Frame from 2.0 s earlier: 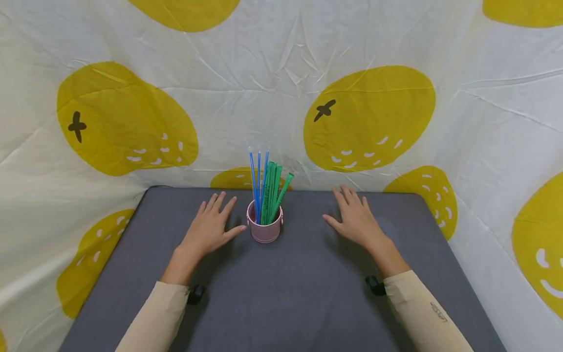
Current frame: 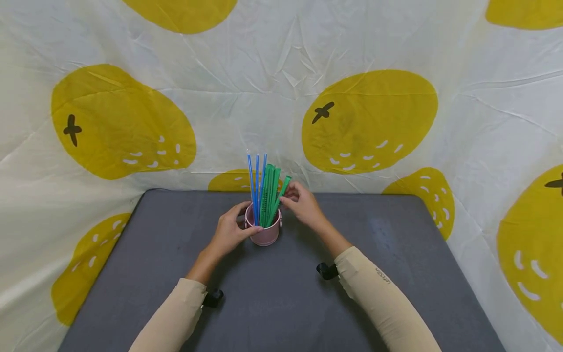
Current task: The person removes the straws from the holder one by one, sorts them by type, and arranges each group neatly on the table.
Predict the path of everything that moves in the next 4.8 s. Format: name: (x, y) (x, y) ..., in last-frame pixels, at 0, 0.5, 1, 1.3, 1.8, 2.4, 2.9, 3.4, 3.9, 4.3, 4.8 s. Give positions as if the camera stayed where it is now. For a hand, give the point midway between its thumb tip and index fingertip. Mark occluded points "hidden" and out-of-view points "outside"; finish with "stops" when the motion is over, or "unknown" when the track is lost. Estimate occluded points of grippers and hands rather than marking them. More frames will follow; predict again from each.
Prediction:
green wrapped straw: (278, 201) (281, 198) (288, 188) (299, 175) (310, 185) (306, 215) (300, 234) (297, 241) stops
right hand: (287, 196) (291, 189) (301, 174) (312, 160) (322, 167) (316, 193) (307, 211) (302, 220) (302, 223) (302, 222) (300, 213)

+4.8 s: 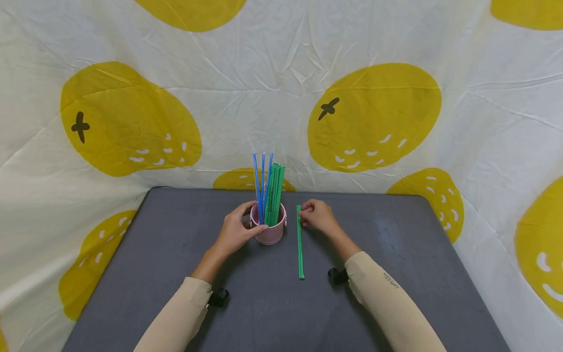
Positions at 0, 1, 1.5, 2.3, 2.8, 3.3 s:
green wrapped straw: hidden (279, 197) (279, 193) (293, 175) (307, 162) (314, 175)
right hand: (305, 212) (285, 189) (284, 185) (303, 159) (317, 145) (325, 157)

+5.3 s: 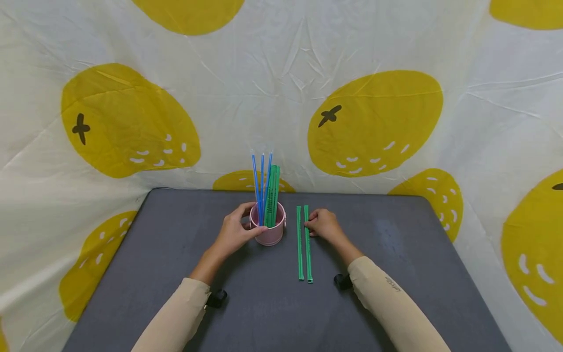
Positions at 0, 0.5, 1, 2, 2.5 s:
right hand: (312, 224) (312, 226) (311, 224) (290, 195) (282, 189)

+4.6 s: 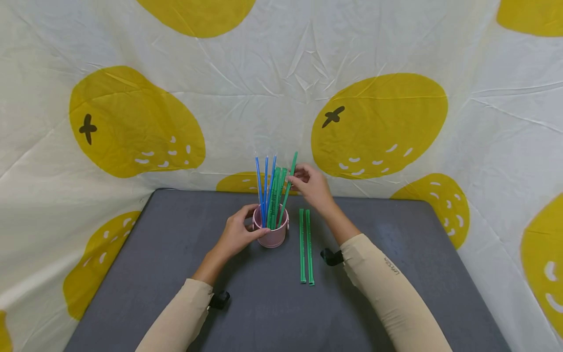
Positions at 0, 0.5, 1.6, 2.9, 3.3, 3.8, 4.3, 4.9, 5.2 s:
green wrapped straw: (288, 189) (296, 179) (325, 193) (326, 233) (323, 241) (319, 243) stops
right hand: (295, 175) (306, 159) (332, 175) (331, 212) (327, 219) (323, 223) (322, 224) (322, 218) (314, 207)

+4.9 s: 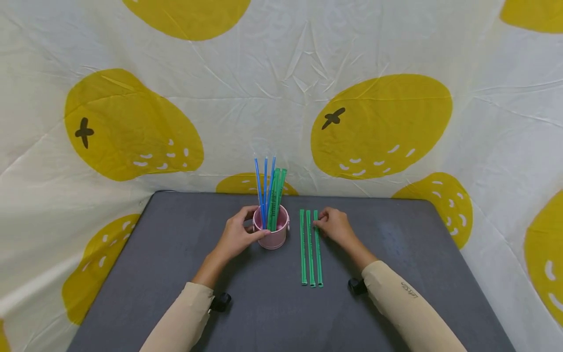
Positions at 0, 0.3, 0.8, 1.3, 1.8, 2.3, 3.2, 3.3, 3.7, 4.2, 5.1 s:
green wrapped straw: hidden hidden (279, 199) (279, 199) (278, 200) (281, 197) (297, 181) (300, 180) (311, 182) (328, 200) (333, 233)
right hand: (322, 221) (314, 210) (295, 194) (286, 191) (285, 192) (288, 188) (309, 167) (313, 165) (326, 167) (339, 184) (342, 212)

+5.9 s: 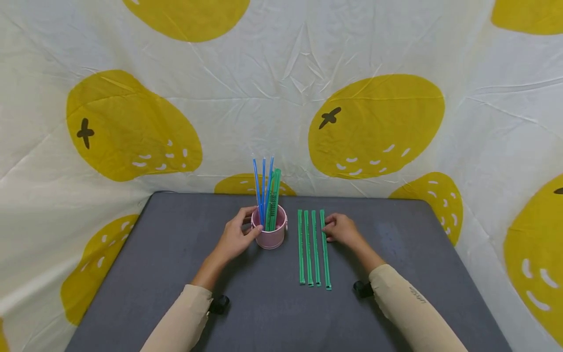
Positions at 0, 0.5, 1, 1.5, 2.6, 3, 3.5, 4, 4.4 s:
right hand: (330, 227) (329, 228) (330, 226) (319, 213) (283, 192) (281, 193) (280, 194) (283, 193) (289, 183)

